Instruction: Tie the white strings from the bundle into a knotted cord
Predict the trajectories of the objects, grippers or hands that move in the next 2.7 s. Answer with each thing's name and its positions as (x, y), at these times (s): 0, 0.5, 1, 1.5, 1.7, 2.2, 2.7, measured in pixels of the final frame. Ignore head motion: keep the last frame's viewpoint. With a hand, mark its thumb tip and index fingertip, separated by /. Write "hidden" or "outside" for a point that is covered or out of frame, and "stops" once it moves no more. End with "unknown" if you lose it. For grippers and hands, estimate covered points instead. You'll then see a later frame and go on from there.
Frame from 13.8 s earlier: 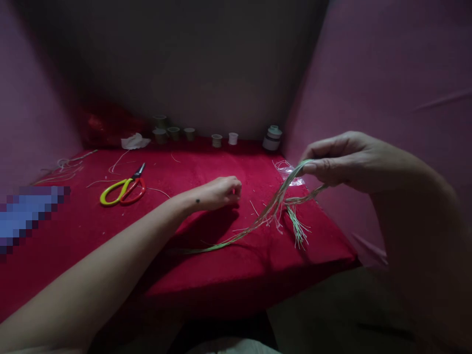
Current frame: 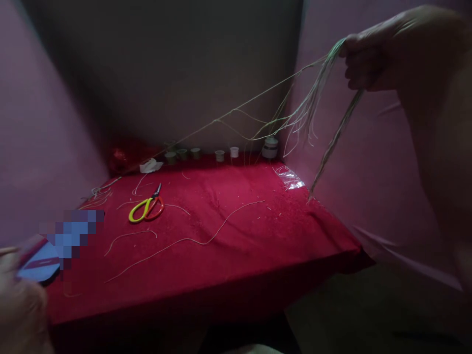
bundle of green and white strings: (339, 47) (339, 46) (302, 79) (276, 82) (279, 75) (291, 58) (295, 65)
right hand: (347, 53)/(349, 55) (346, 53)/(350, 52) (307, 82)/(308, 85) (278, 88)/(298, 81) (284, 79)/(303, 70) (293, 60)/(296, 67) (298, 64)/(299, 73)

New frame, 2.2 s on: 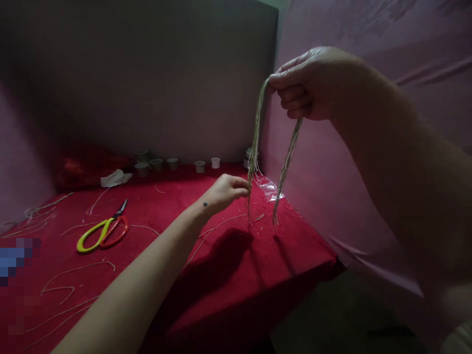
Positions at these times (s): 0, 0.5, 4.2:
bundle of green and white strings: (267, 83) (271, 90) (288, 237)
left hand: (250, 194)/(255, 192) (246, 192)/(250, 194) (143, 203)/(147, 202)
right hand: (269, 84)/(273, 91) (274, 89)/(276, 97) (305, 239)/(295, 231)

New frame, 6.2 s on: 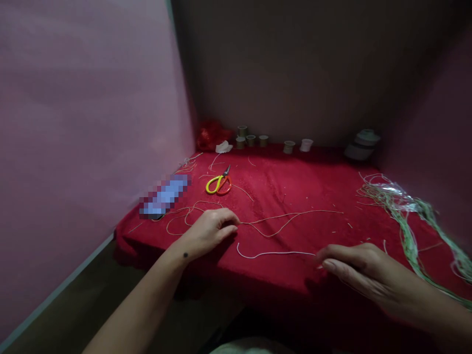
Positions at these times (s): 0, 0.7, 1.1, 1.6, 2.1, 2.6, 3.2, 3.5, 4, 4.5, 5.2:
white string: (302, 253) (312, 255) stops
tan string: (254, 228) (276, 233) (265, 233) (287, 222) (316, 203) (334, 202) (328, 197) stops
tan string: (240, 223) (275, 218) (264, 218) (289, 217) (313, 201) (329, 202) (323, 197) stops
left hand: (238, 226)/(240, 228) (271, 228)/(270, 232) (262, 219)/(259, 219) (291, 193)/(287, 199) (324, 186)/(322, 190) (336, 203)/(332, 205) (333, 198)/(329, 201) (334, 201)/(331, 205) (334, 204)/(328, 208) stops
right hand: (325, 265)/(324, 275) (298, 246)/(287, 229) (305, 244)/(306, 251) (342, 208)/(338, 207) (340, 203)/(343, 206) (342, 201)/(345, 200) (336, 193)/(331, 200) (337, 192)/(329, 190) (349, 189)/(344, 186) (351, 189)/(348, 186) (352, 188)/(347, 185)

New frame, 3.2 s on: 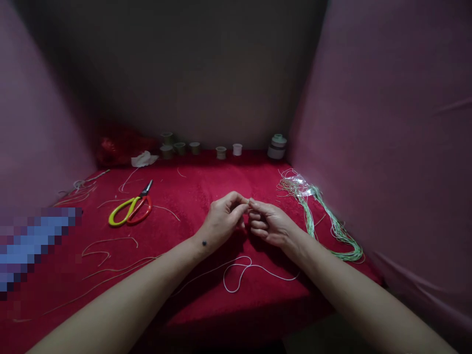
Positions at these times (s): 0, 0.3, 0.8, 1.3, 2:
right hand: (250, 200)/(250, 207) (253, 198)/(248, 196) (262, 193)/(259, 190) stops

